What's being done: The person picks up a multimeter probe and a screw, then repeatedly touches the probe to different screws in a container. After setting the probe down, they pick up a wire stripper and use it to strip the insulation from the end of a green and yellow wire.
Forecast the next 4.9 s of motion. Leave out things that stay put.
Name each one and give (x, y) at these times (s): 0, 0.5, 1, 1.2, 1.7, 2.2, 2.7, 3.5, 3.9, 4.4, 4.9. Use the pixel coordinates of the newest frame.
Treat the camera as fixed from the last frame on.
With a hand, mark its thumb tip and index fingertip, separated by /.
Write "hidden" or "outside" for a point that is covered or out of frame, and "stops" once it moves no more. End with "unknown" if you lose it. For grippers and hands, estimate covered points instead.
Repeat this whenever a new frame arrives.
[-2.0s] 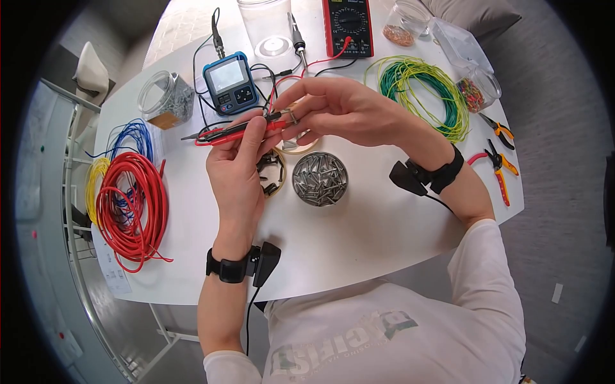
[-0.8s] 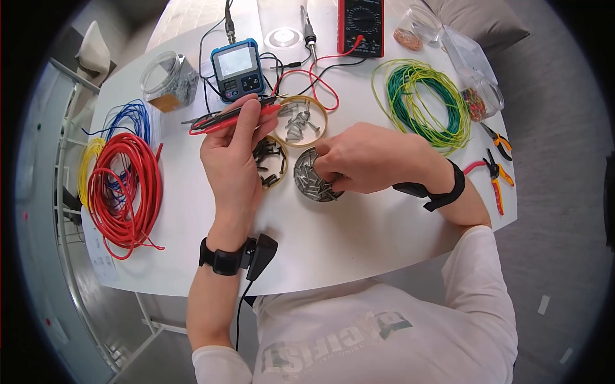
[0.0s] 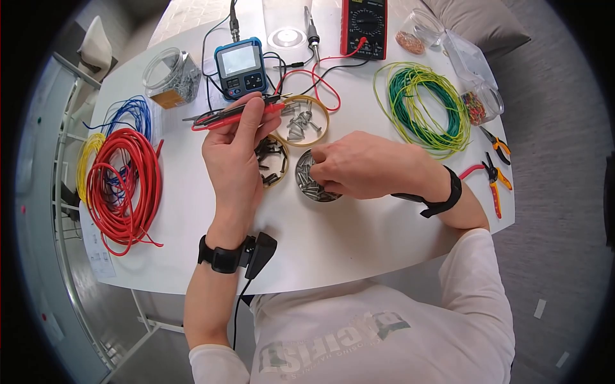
red and black multimeter probes: hidden hidden (236, 112) (238, 112) (248, 115) (248, 113) (236, 114) (237, 113) (236, 113) (235, 113) (248, 114)
right hand: (335, 189)/(337, 179) (334, 190)/(339, 179) (326, 158)/(311, 151) (320, 126)/(295, 123) (319, 117)/(286, 102) (322, 121)/(288, 96) (322, 114)/(305, 98) (326, 170)/(319, 165) (322, 166)/(316, 160) (312, 122)/(297, 122) (318, 111)/(294, 99)

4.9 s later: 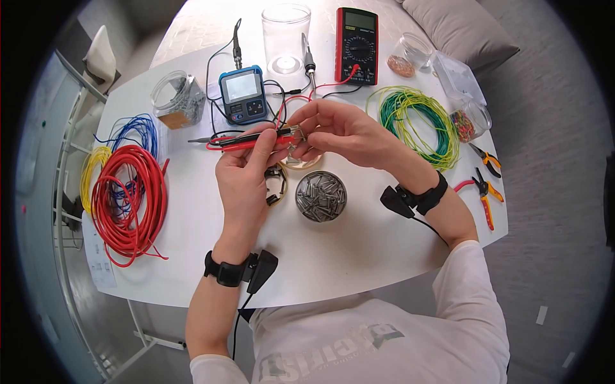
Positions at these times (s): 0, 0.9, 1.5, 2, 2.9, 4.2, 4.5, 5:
red and black multimeter probes: (252, 139) (243, 139) (238, 139) (239, 139) (241, 139) hidden (249, 140) (242, 141)
left hand: (269, 134)/(273, 125) (260, 130)/(264, 123) (254, 129)/(258, 122) unknown
right hand: (314, 138)/(293, 126) (308, 140)/(297, 129) (313, 192)/(308, 185) (313, 198)/(312, 186) (313, 135)/(303, 138) (311, 130)/(292, 120) (313, 124)/(296, 111) (314, 184)/(308, 176)

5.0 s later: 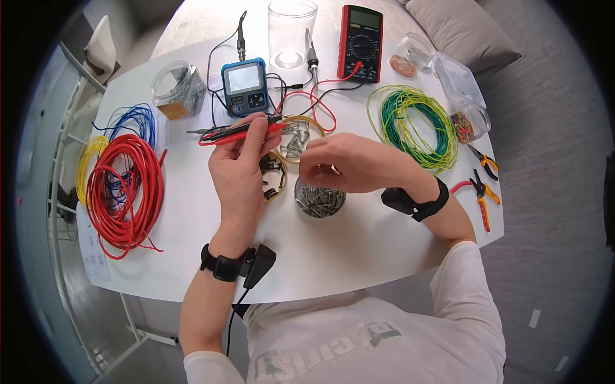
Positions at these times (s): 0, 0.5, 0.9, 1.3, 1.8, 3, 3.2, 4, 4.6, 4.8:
red and black multimeter probes: (243, 132) (244, 131) (245, 131) (243, 131) (241, 130) (257, 133) (257, 133) (256, 133) (243, 131) (243, 132)
silver screw: hidden hidden hidden hidden (310, 144) (305, 130) (305, 132) (303, 132) hidden hidden
right hand: (315, 178)/(309, 169) (315, 210)/(313, 197) (311, 204)/(314, 196) (312, 186)/(308, 182) (315, 146)/(309, 150) (318, 138)/(297, 123) (318, 141)/(297, 125) (317, 141)/(296, 125) (313, 135)/(302, 128) (314, 186)/(309, 186)

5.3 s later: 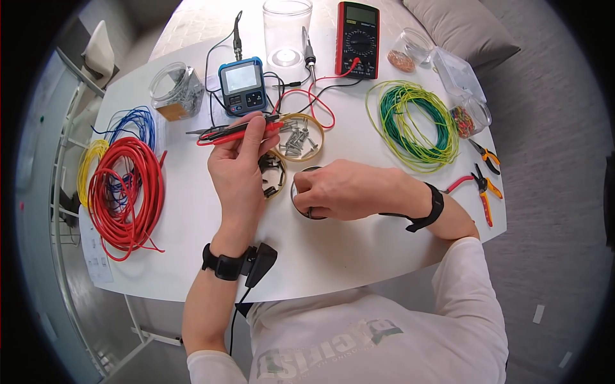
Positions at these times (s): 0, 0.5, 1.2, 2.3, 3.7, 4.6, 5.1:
red and black multimeter probes: (240, 131) (236, 131) (252, 132) (237, 130) (254, 132) stops
left hand: (256, 120)/(261, 114) (250, 118)/(256, 113) (270, 125)/(276, 118) (253, 119)/(258, 113) (271, 124)/(275, 119) stops
right hand: (317, 213)/(314, 207) (313, 177)/(300, 170) (316, 138)/(285, 121) (317, 165)/(307, 156) (311, 124)/(300, 120) (320, 130)/(290, 120) (321, 131)/(289, 119)

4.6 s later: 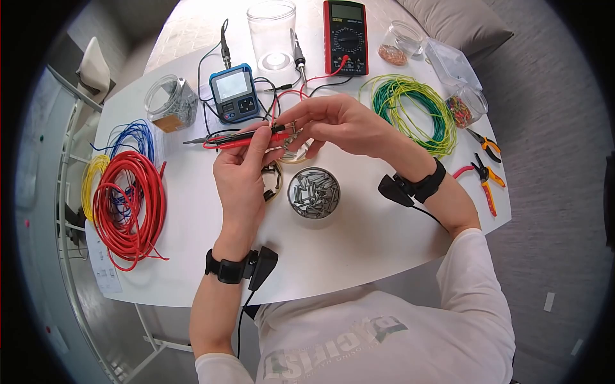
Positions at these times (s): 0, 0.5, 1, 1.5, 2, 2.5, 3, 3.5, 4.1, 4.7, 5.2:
red and black multimeter probes: (246, 137) (244, 137) (237, 138) (230, 138) (231, 137) (231, 138) (230, 138) (236, 139) (242, 138) (239, 138) (233, 138)
left hand: (263, 130)/(268, 124) (262, 129)/(266, 123) (254, 128)/(259, 122) (242, 126)/(247, 120) (246, 126)/(250, 119) unknown
right hand: (310, 130)/(280, 123) (311, 132)/(279, 123) (310, 125)/(283, 108) (305, 197)/(302, 191) (310, 207)/(308, 200) (314, 202)/(306, 197) (307, 196)/(295, 190) (301, 129)/(281, 121) (308, 134)/(277, 123) (309, 134)/(277, 122) (300, 125)/(285, 115)

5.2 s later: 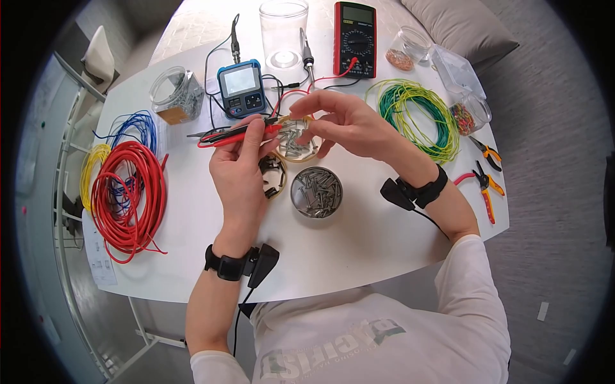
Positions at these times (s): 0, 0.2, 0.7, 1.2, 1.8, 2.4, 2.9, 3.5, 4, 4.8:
silver screw: hidden hidden hidden (305, 144) (302, 130) (300, 131) (298, 125) hidden hidden hidden
left hand: (257, 123)/(262, 117) (251, 121)/(256, 115) (253, 122)/(257, 115) (252, 122)/(256, 115) (272, 126)/(277, 121) unknown
right hand: (309, 123)/(294, 113) (311, 155)/(304, 154) (325, 211)/(320, 206) (307, 138)/(302, 138) (311, 125)/(299, 124) (312, 125)/(297, 124) (311, 120)/(297, 118) (313, 197)/(308, 195) (319, 200)/(312, 197) (308, 123)/(299, 123)

